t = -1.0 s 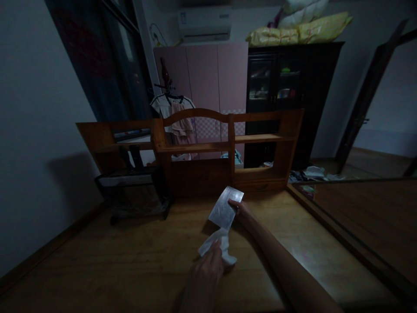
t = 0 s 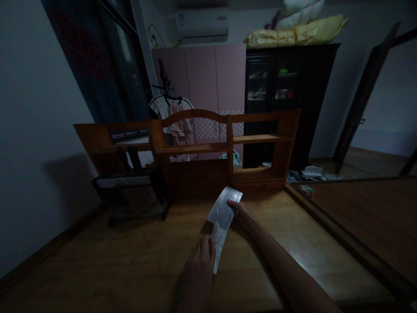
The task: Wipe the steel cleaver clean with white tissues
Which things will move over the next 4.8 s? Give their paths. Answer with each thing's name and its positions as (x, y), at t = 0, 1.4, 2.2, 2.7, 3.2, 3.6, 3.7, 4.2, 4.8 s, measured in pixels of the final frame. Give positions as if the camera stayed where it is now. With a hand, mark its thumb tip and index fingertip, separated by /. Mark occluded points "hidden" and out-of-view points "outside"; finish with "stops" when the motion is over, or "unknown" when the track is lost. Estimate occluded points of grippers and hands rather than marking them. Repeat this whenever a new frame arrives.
white tissue: (217, 243) (217, 241) (217, 230) (210, 256) (211, 247) (222, 248) (222, 248) (222, 239) (220, 242)
left hand: (209, 248)/(215, 244) (219, 248)/(228, 237) (207, 251)/(224, 225) (200, 272)/(219, 248) (204, 256)/(215, 234) (209, 261)/(221, 234) (210, 261)/(221, 237) (214, 256)/(222, 240) (216, 246)/(220, 238)

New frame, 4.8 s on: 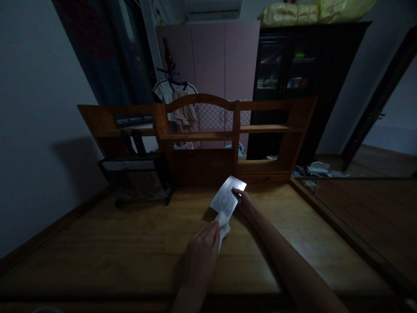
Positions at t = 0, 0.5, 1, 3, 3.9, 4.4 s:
steel cleaver with black handle: (226, 203) (226, 203) hidden (237, 206) (231, 203) (231, 203)
white tissue: (222, 228) (223, 227) (208, 247) (197, 241) (212, 250) (216, 251)
left hand: (217, 232)/(222, 224) (214, 240)/(227, 222) (192, 256)/(206, 239) (186, 260)/(197, 237) (211, 243)/(218, 233) (222, 271)/(209, 225)

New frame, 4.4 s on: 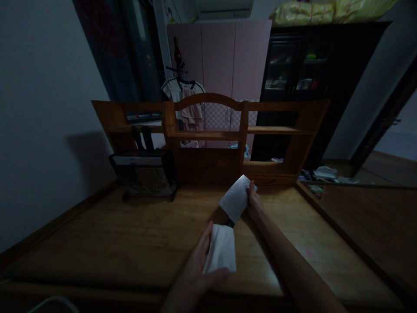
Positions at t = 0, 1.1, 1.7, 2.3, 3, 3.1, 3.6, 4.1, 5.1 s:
white tissue: (221, 250) (208, 211) (226, 234) (209, 249) (228, 231) (227, 232) (210, 250) (226, 228) (225, 230)
left hand: (228, 269)/(214, 223) (207, 219)/(204, 211) (211, 244)/(237, 226) (190, 262)/(213, 240) (234, 252)/(239, 236) (230, 252)/(238, 236) (205, 267)/(219, 242) (230, 245)/(238, 225) (223, 246)/(233, 226)

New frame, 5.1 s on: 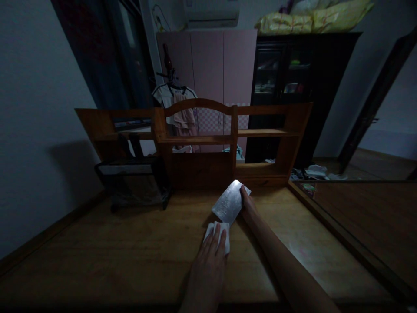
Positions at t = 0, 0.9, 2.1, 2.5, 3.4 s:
white tissue: (218, 237) (214, 238) (176, 231) (217, 240) (208, 251)
left hand: (217, 253)/(226, 231) (209, 254)/(217, 235) (168, 252)/(165, 232) (219, 259)/(226, 241) (208, 275)/(219, 256)

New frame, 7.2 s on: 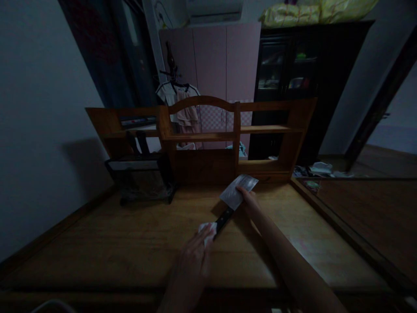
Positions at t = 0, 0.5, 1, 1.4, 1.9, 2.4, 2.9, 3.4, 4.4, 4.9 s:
steel cleaver with black handle: (236, 195) (230, 197) (234, 196) (237, 196) (233, 205) (232, 207) (232, 205) stops
white tissue: (207, 232) (226, 214) (221, 241) (229, 214) (219, 245) (215, 248) stops
left hand: (211, 242)/(217, 227) (231, 229)/(236, 212) (227, 259)/(235, 239) (233, 232)/(238, 212) (225, 264)/(237, 242) (221, 265)/(230, 249) (215, 268)/(228, 252) (212, 261)/(223, 250) (216, 255)/(226, 247) unknown
right hand: (237, 187)/(238, 188) (230, 191)/(230, 192) unknown

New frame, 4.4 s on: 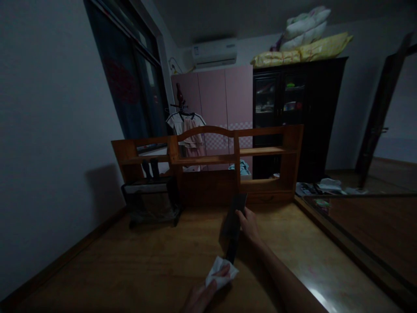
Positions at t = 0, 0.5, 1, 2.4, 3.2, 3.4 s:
white tissue: (221, 273) (220, 271) (219, 269) (217, 254) (219, 286) (220, 256)

